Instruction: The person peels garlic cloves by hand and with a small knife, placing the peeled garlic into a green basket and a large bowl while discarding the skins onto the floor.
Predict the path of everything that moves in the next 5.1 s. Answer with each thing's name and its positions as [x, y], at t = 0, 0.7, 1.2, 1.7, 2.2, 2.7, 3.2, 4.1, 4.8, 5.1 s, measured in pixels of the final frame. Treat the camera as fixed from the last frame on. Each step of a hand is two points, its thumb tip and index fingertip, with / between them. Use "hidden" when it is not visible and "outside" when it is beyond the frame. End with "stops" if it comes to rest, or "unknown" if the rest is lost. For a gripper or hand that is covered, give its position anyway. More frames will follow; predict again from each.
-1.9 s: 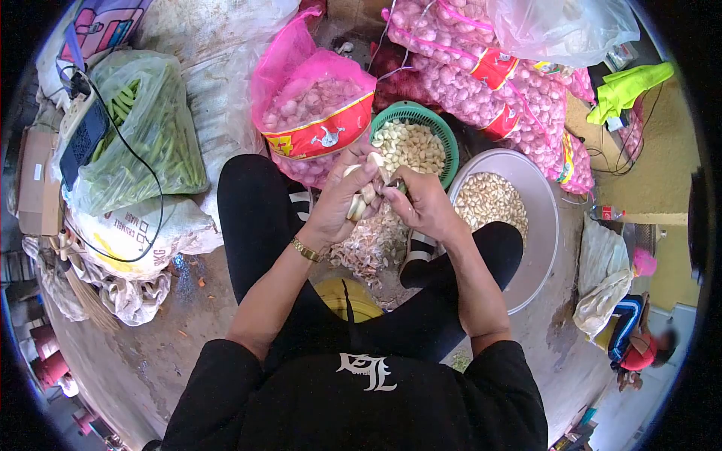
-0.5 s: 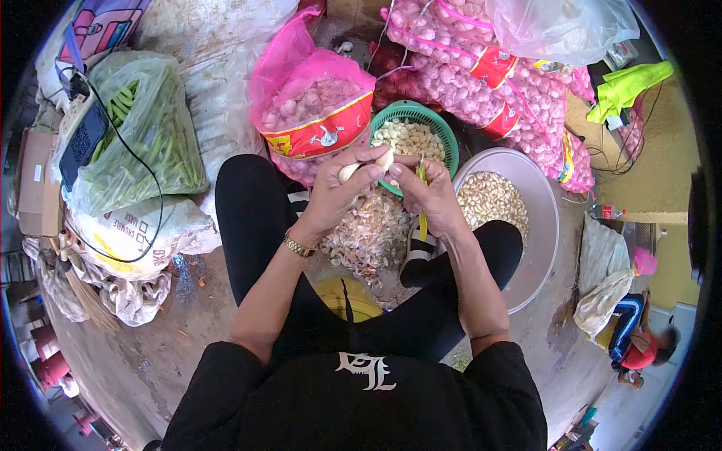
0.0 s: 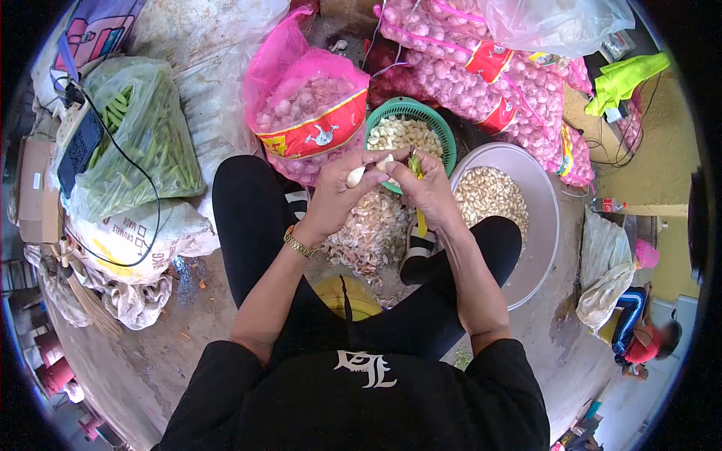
handful of garlic cloves: [355, 177] [355, 182] [351, 174] [359, 185] [353, 176] [351, 176] [341, 166] [336, 165] [341, 172] [346, 172]
left hand: [386, 178]/[389, 157] [380, 180]/[384, 160] [380, 171]/[380, 153] [381, 182]/[381, 166] [377, 173]/[378, 159] [371, 169]/[368, 160] [363, 160]/[368, 160] [358, 156]/[359, 156] [367, 170]/[371, 151] [376, 173]/[384, 158]
right hand: [390, 164]/[384, 163] [392, 167]/[386, 170] [391, 163]/[385, 166] [389, 166]/[387, 171] [388, 164]/[386, 169] [378, 170]/[377, 167] [380, 157]/[378, 152] [379, 157]/[372, 151] [378, 161]/[375, 160] [382, 158]/[386, 166]

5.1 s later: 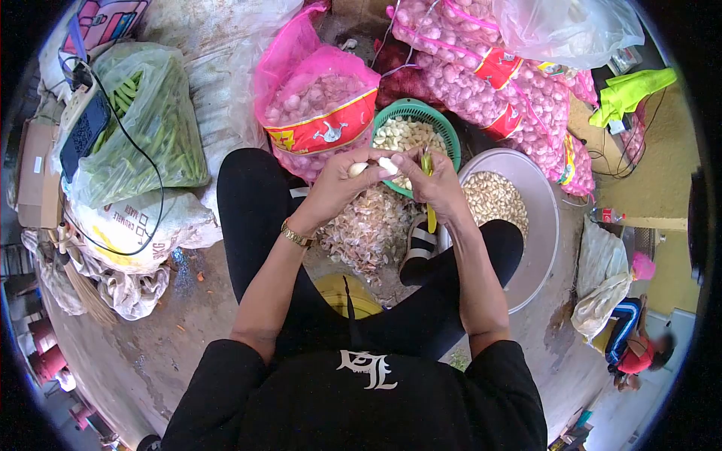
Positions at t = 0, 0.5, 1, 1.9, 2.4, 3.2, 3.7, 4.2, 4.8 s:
small yellow-handled knife: [429, 186] [420, 181] [410, 196] [449, 164] [422, 191] [426, 187] [413, 192] [405, 163] [404, 163]
handful of garlic cloves: [358, 169] [355, 167] [356, 168] [351, 182] [359, 185] [352, 175] [350, 176] [357, 181] [359, 181]
garlic clove: hidden hidden hidden hidden hidden [382, 162] [375, 149] [381, 153] [384, 152]
left hand: [388, 172]/[396, 157] [383, 161]/[390, 162] [378, 153]/[385, 152] [358, 140]/[375, 140] [368, 145]/[378, 149] [377, 159]/[382, 156] [366, 147]/[373, 145] [370, 149]/[380, 153] [379, 153]/[386, 152]
right hand: [395, 157]/[397, 165] [394, 162]/[392, 167] [389, 163]/[387, 170] [429, 139]/[439, 127] [385, 170]/[385, 166] [395, 159]/[393, 155] [393, 152]/[391, 162] [386, 156]/[396, 159] [386, 156]/[385, 162]

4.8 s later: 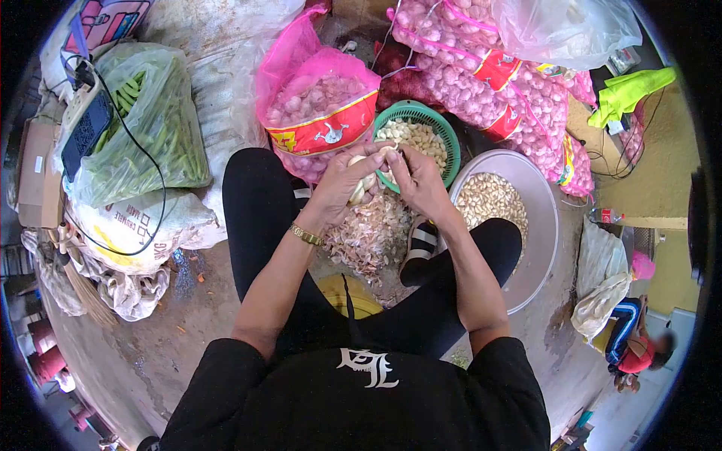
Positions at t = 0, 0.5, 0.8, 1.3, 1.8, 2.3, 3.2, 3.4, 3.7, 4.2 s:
small yellow-handled knife: [405, 163] [405, 168] [409, 168] [406, 173] [402, 184] [408, 176] [423, 172] [423, 175] [421, 172] [413, 176]
handful of garlic cloves: [361, 182] [358, 181] [360, 185] [358, 183] [346, 170] [341, 172] [357, 171] [359, 177] [361, 175] [346, 173]
garlic clove: [386, 152] [386, 155] [387, 159] [379, 156] [361, 140] [358, 139] [385, 154] [382, 152] [385, 153] [360, 139]
left hand: [381, 154]/[388, 153] [382, 160]/[384, 150] [385, 167]/[393, 148] [382, 162]/[382, 150] [359, 138]/[365, 132] [350, 138]/[358, 131] [380, 155]/[385, 153] [375, 147]/[382, 144] [383, 153]/[386, 154] [356, 137]/[362, 140]
right hand: [388, 156]/[386, 162] [389, 167]/[404, 167] [394, 166]/[404, 163] [390, 175]/[398, 173] [385, 191]/[398, 181] [385, 181]/[403, 174] [398, 155]/[394, 157] [396, 155]/[392, 158] [395, 156]/[392, 159] [389, 178]/[387, 179]

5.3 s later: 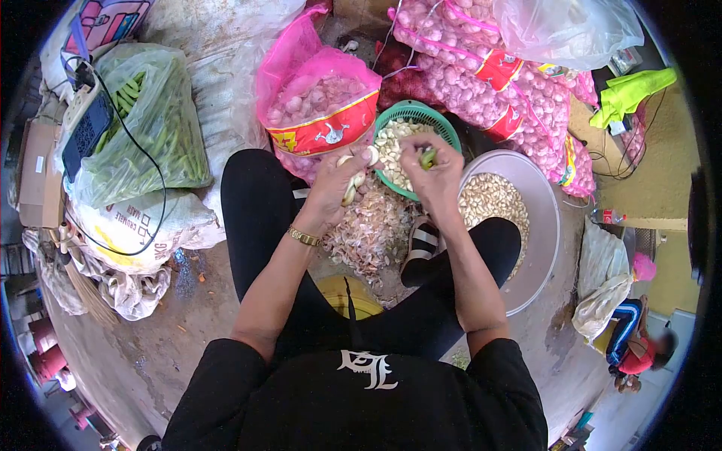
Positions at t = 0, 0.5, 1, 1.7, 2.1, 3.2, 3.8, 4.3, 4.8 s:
small yellow-handled knife: [428, 159] [411, 186] [427, 169] [420, 168] [416, 173] [408, 195] [422, 198] [404, 175] [422, 188]
garlic clove: [371, 154] [368, 145] [380, 157] [376, 163] [376, 156] [362, 145] [411, 136] hidden hidden
garlic clove: hidden hidden hidden hidden hidden hidden hidden [365, 164] [385, 144]
left hand: [368, 151]/[372, 154] [355, 141]/[368, 143] [370, 152]/[380, 159] [367, 153]/[376, 159] [364, 147]/[375, 151] [349, 139]/[361, 137] [369, 145]/[379, 151] [355, 137]/[372, 147] [368, 146]/[379, 145]
right hand: [402, 151]/[404, 145] [397, 195]/[398, 187] [396, 162]/[397, 152] [389, 165]/[396, 157] [389, 167]/[395, 162] [391, 200]/[393, 189] [415, 141]/[407, 142] [372, 174]/[377, 161] [397, 151]/[393, 149]

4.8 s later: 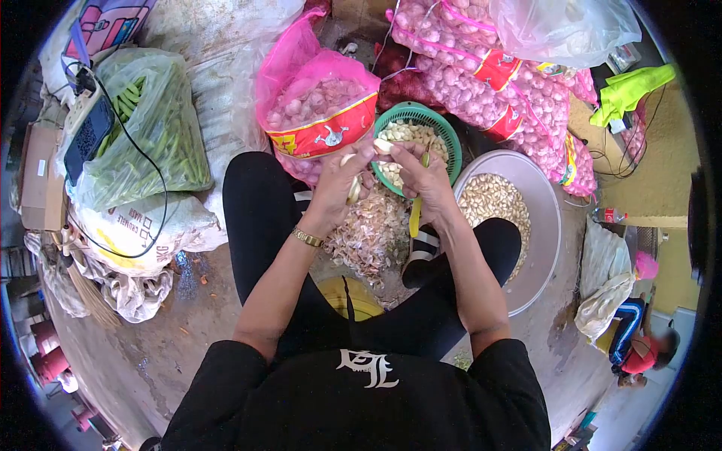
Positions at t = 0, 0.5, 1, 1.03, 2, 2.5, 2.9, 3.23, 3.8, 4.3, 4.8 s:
small yellow-handled knife: [420, 189] [423, 199] [406, 163] [406, 163] [416, 177] [444, 176] [447, 184] [424, 208] [445, 172] [422, 211] [434, 187]
handful of garlic cloves: [353, 180] [349, 180] [351, 188] [351, 188] [357, 192] [383, 180] [375, 170] [355, 161] [367, 173] [398, 150] [390, 158]
garlic clove: [382, 145] [375, 152] [379, 161] [379, 161] [382, 163] [413, 160] [407, 150] [382, 133] [399, 166] hidden hidden
left hand: [366, 148]/[377, 147] [367, 148]/[369, 151] [366, 151]/[376, 159] [366, 151]/[376, 159] [373, 159]/[378, 163] [415, 158]/[417, 154] [403, 139]/[405, 138] [375, 127]/[379, 129] [400, 160]/[400, 157] [418, 113]/[425, 118] [399, 117]/[411, 129]
right hand: [395, 152]/[391, 151] [403, 147]/[399, 155] [388, 165]/[392, 153] [388, 165]/[392, 153] [388, 168]/[386, 159] [423, 163]/[425, 158] [425, 178]/[434, 174] [398, 215]/[408, 197] [419, 160]/[417, 154] [409, 217]/[410, 202] [413, 182]/[417, 172]

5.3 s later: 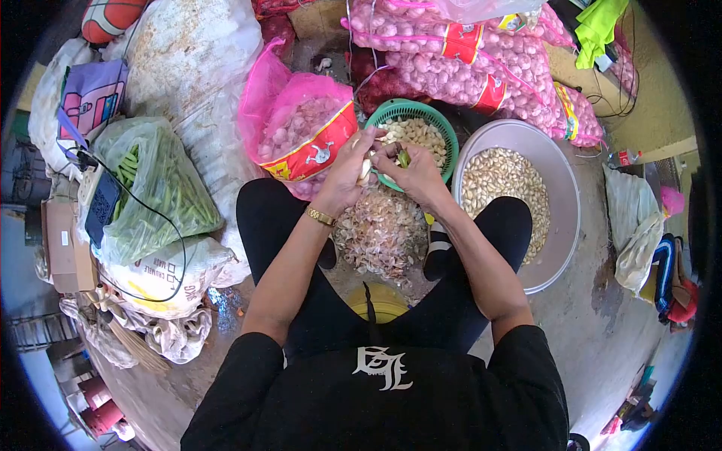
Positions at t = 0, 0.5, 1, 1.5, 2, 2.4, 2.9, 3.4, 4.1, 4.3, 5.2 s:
small yellow-handled knife: [404, 160] [414, 152] [419, 152] [418, 165] [422, 182] [410, 157] [403, 159] [401, 170] [397, 188] [396, 178] [409, 156]
handful of garlic cloves: [364, 167] [349, 174] [345, 174] [345, 172] [347, 158] [351, 158] [348, 159] [355, 165] [334, 171] [335, 173] [349, 182]
garlic clove: hidden [380, 152] [382, 141] [372, 143] [374, 145] [377, 148] [374, 146] [377, 148] [343, 127] [344, 128] [371, 150]
left hand: [367, 129]/[382, 136] [370, 149]/[376, 151] [352, 135]/[378, 140] [370, 153]/[372, 147] [374, 158]/[370, 147] [377, 159]/[374, 148] [374, 155]/[371, 148] [380, 165]/[385, 138] [340, 130]/[349, 118] [338, 131]/[349, 122] [356, 139]/[369, 152]
right hand: [376, 160]/[378, 160] [389, 143]/[392, 142] [392, 133]/[393, 131] [387, 137]/[390, 134] [396, 134]/[392, 148] [386, 147]/[388, 148] [382, 152]/[389, 156] [382, 151]/[383, 152] [376, 192]/[384, 186] [379, 185]/[384, 174] [386, 154]/[391, 141]

